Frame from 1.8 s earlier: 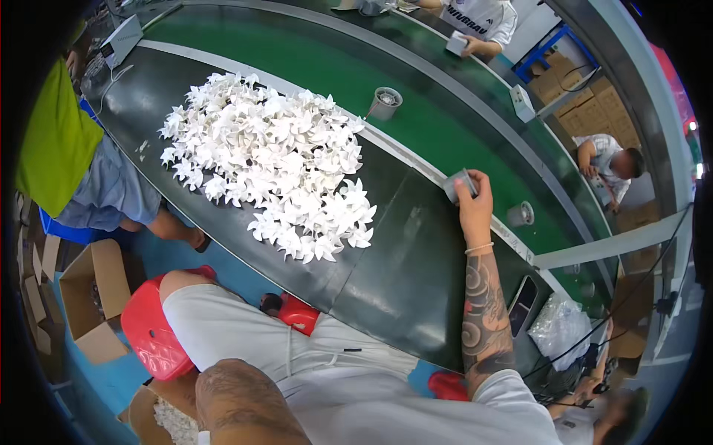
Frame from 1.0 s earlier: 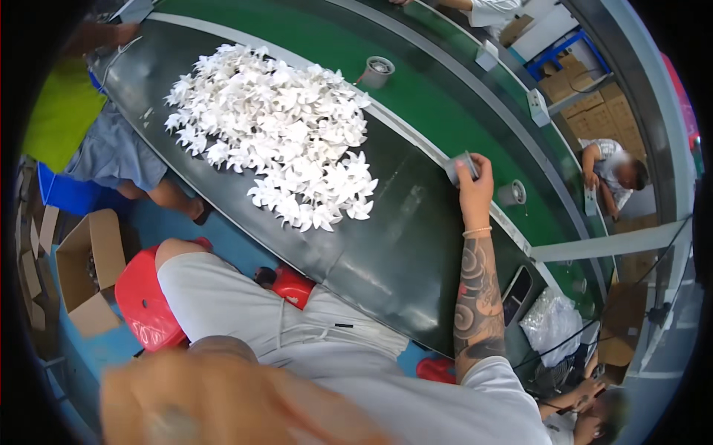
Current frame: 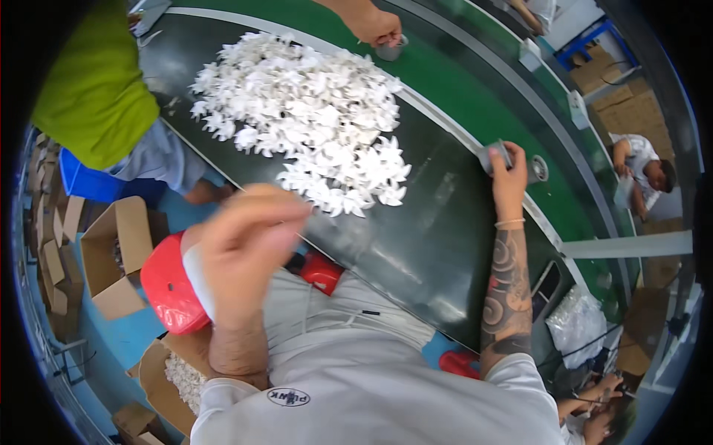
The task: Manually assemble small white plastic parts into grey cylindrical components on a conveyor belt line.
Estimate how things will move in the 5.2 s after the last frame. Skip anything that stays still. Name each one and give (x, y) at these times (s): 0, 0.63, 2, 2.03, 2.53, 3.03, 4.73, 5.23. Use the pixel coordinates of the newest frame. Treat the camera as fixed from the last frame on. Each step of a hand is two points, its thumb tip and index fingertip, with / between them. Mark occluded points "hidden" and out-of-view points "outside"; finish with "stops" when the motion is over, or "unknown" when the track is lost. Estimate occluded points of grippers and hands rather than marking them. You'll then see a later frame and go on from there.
grey cylindrical housing: (495, 157) (492, 157) (454, 228) (454, 228) (452, 229) (449, 230) (523, 147) (498, 105)
grey cylindrical housing: (537, 168) (537, 168) (537, 168) (537, 168) (537, 168) (537, 168) (537, 168) (500, 168)
white plastic fan blade: hidden (337, 195) (450, 244) (449, 244) (452, 246) (449, 246) hidden hidden
left hand: (280, 254)/(284, 235) (340, 206)/(337, 181) (437, 245)/(440, 236) (436, 244)/(439, 236) (436, 245)/(439, 239) (434, 247)/(433, 240) unknown
right hand: (490, 149)/(499, 144) (492, 148)/(500, 144) (478, 216)/(447, 207) (478, 215)/(447, 207) (480, 212)/(441, 210) (475, 213)/(438, 211) (499, 157)/(524, 141) (421, 86)/(433, 66)

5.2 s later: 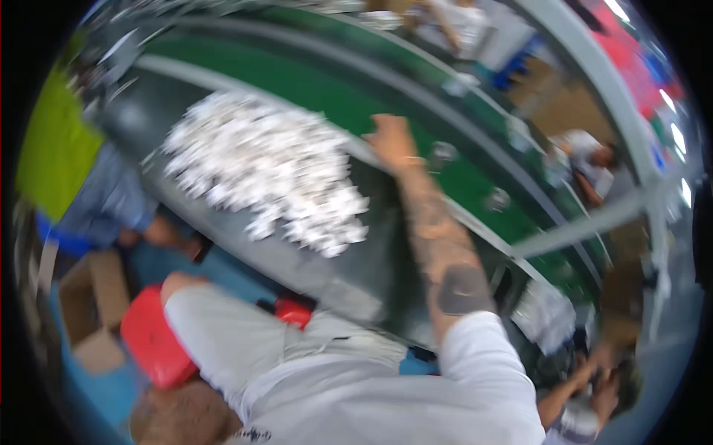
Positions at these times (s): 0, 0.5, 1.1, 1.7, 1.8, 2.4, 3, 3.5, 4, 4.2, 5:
grey cylindrical housing: (414, 188) (410, 201) (433, 201) (460, 201) (452, 199) (436, 192) (431, 195) (410, 195) (395, 115) (313, 63) (313, 63)
grey cylindrical housing: (497, 199) (497, 199) (497, 199) (497, 199) (497, 199) (497, 199) (497, 199) (497, 199) (497, 199) (497, 199) (403, 227)
white plastic fan blade: hidden hidden (361, 229) (396, 220) (400, 222) (407, 227) (406, 234) hidden hidden hidden hidden
right hand: (375, 137)/(384, 118) (433, 192)/(427, 189) (401, 207)/(409, 196) (435, 200)/(414, 198) (438, 199)/(410, 200) (429, 200)/(404, 204) (423, 205)/(401, 209) (433, 210)/(421, 212) (396, 142)/(401, 119) (365, 120)/(382, 90) (421, 218)/(404, 208)

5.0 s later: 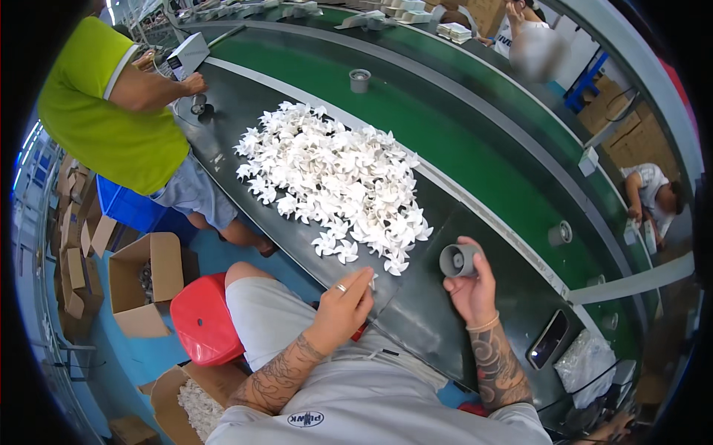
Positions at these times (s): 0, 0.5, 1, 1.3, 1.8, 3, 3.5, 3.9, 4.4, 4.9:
grey cylindrical housing: (458, 260) (472, 255) (476, 255) (473, 254) (470, 260) (466, 263) (459, 272) (474, 240) (326, 69) (326, 69)
grey cylindrical housing: (559, 234) (559, 234) (559, 234) (559, 234) (559, 234) (559, 234) (559, 234) (559, 234) (559, 234) (469, 195)
white plastic fan blade: (371, 280) (435, 248) (442, 251) (435, 254) (439, 264) (451, 281) hidden hidden hidden hidden
left hand: (369, 293)/(372, 272) (436, 257)/(436, 241) (436, 267)/(442, 249) (428, 263)/(433, 244) (436, 274)/(441, 259) (440, 282)/(445, 273) (437, 290)/(432, 276) (432, 291)/(430, 272) (401, 284)/(401, 263) (389, 279)/(388, 267)
right hand: (478, 251)/(462, 238) (487, 246)/(466, 234) (486, 249)/(465, 236) (482, 249)/(461, 237) (471, 256)/(457, 239) (473, 253)/(443, 245) (458, 268)/(443, 251) (470, 249)/(482, 228) (445, 136)/(462, 106) (495, 189)/(484, 183)

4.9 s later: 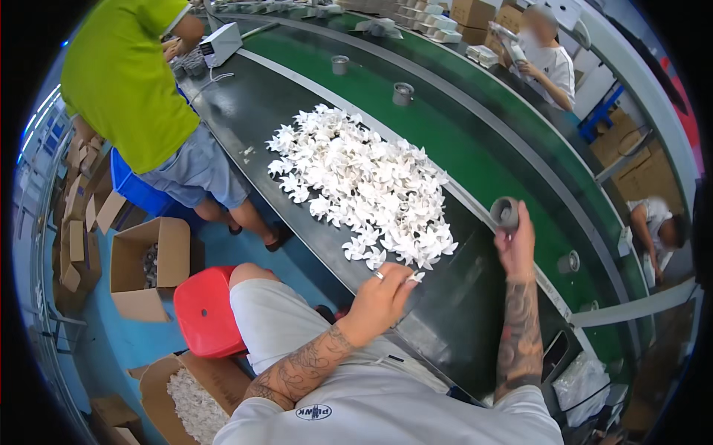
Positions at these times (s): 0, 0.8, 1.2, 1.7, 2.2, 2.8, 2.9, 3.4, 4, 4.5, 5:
grey cylindrical housing: (505, 212) (463, 294) (452, 301) (524, 251) (397, 88) stops
grey cylindrical housing: (568, 263) (568, 263) (568, 263) (568, 263) (568, 263) (521, 248) (502, 266) (490, 282) (496, 283) (492, 284) (481, 289)
white plastic fan blade: (416, 277) (437, 306) (436, 312) hidden hidden hidden hidden hidden hidden hidden hidden
white plastic fan blade: hidden hidden hidden hidden hidden hidden (415, 269) (423, 269) (433, 262) (466, 297) (461, 299)
left hand: (412, 286)/(413, 274) (432, 309)/(432, 300) (434, 316)/(424, 294) (433, 295)/(418, 291) (421, 288)/(420, 256) (414, 282)/(421, 259) (412, 282)/(418, 256) (430, 279)/(422, 253) (428, 270)/(436, 250) (455, 296)/(461, 286) (452, 300)/(455, 292)
right hand: (514, 209)/(504, 203) (461, 280)/(438, 279) (461, 283)/(435, 282) (519, 258)/(537, 241) (512, 170)/(538, 149) (535, 247)/(513, 234) (519, 261)/(492, 249) (496, 270)/(469, 260) (496, 271)/(472, 259) (491, 276)/(469, 261) (487, 281)/(460, 264)

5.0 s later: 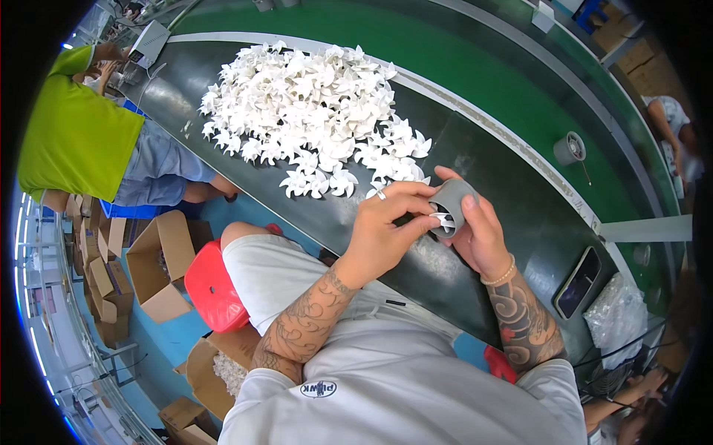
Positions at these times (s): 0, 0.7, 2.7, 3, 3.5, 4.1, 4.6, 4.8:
grey cylindrical housing: (451, 207) (455, 193) hidden (226, 19) stops
grey cylindrical housing: (569, 149) (569, 149) (406, 238) (388, 245) (562, 158) (296, 4) stops
grey cylindrical housing: (641, 254) (641, 254) (641, 254) (641, 254) (641, 254) (641, 254) (570, 212) (534, 196)
white plastic fan blade: hidden (376, 196) (420, 242) (424, 247) hidden hidden hidden hidden
left hand: (431, 222)/(431, 212) (406, 232)/(403, 217) (417, 246)/(409, 243) (424, 255)/(405, 239) (413, 237)/(403, 236) (421, 210)/(422, 171) (396, 210)/(400, 191) (392, 217)/(397, 199)
right hand: (471, 192)/(437, 174) (479, 191)/(486, 158) (445, 204)/(425, 205) (455, 206)/(430, 211) (567, 158)/(583, 146) (529, 106)/(539, 94) (604, 187)/(606, 185) (591, 176)/(599, 165)

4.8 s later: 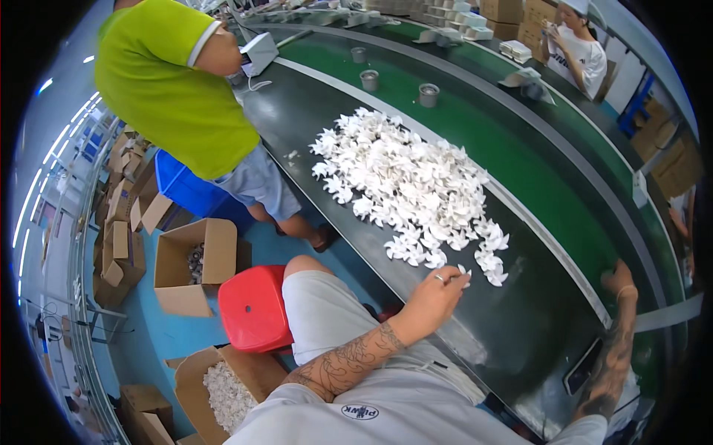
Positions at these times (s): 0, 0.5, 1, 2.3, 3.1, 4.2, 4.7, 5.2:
grey cylindrical housing: (582, 285) (527, 261) (532, 274) (524, 274) (576, 209) (478, 95) (510, 133) (575, 204)
white plastic fan blade: (463, 274) (459, 281) (515, 282) (510, 283) hidden hidden hidden hidden
white plastic fan blade: hidden hidden hidden hidden hidden (486, 276) (492, 271) (497, 265)
left hand: (459, 292)/(467, 279) (461, 293)/(459, 273) (502, 284)/(507, 271) (504, 290)/(497, 277) (455, 300)/(453, 297) (488, 297)/(487, 279) (489, 302)/(499, 284) (495, 290)/(501, 279)
right hand: (606, 279)/(613, 269) (542, 255)/(528, 248) (542, 259)/(519, 251) (529, 260)/(504, 255) (565, 229)/(589, 220) (495, 125)/(502, 104) (517, 121)/(516, 119) (566, 199)/(580, 193)

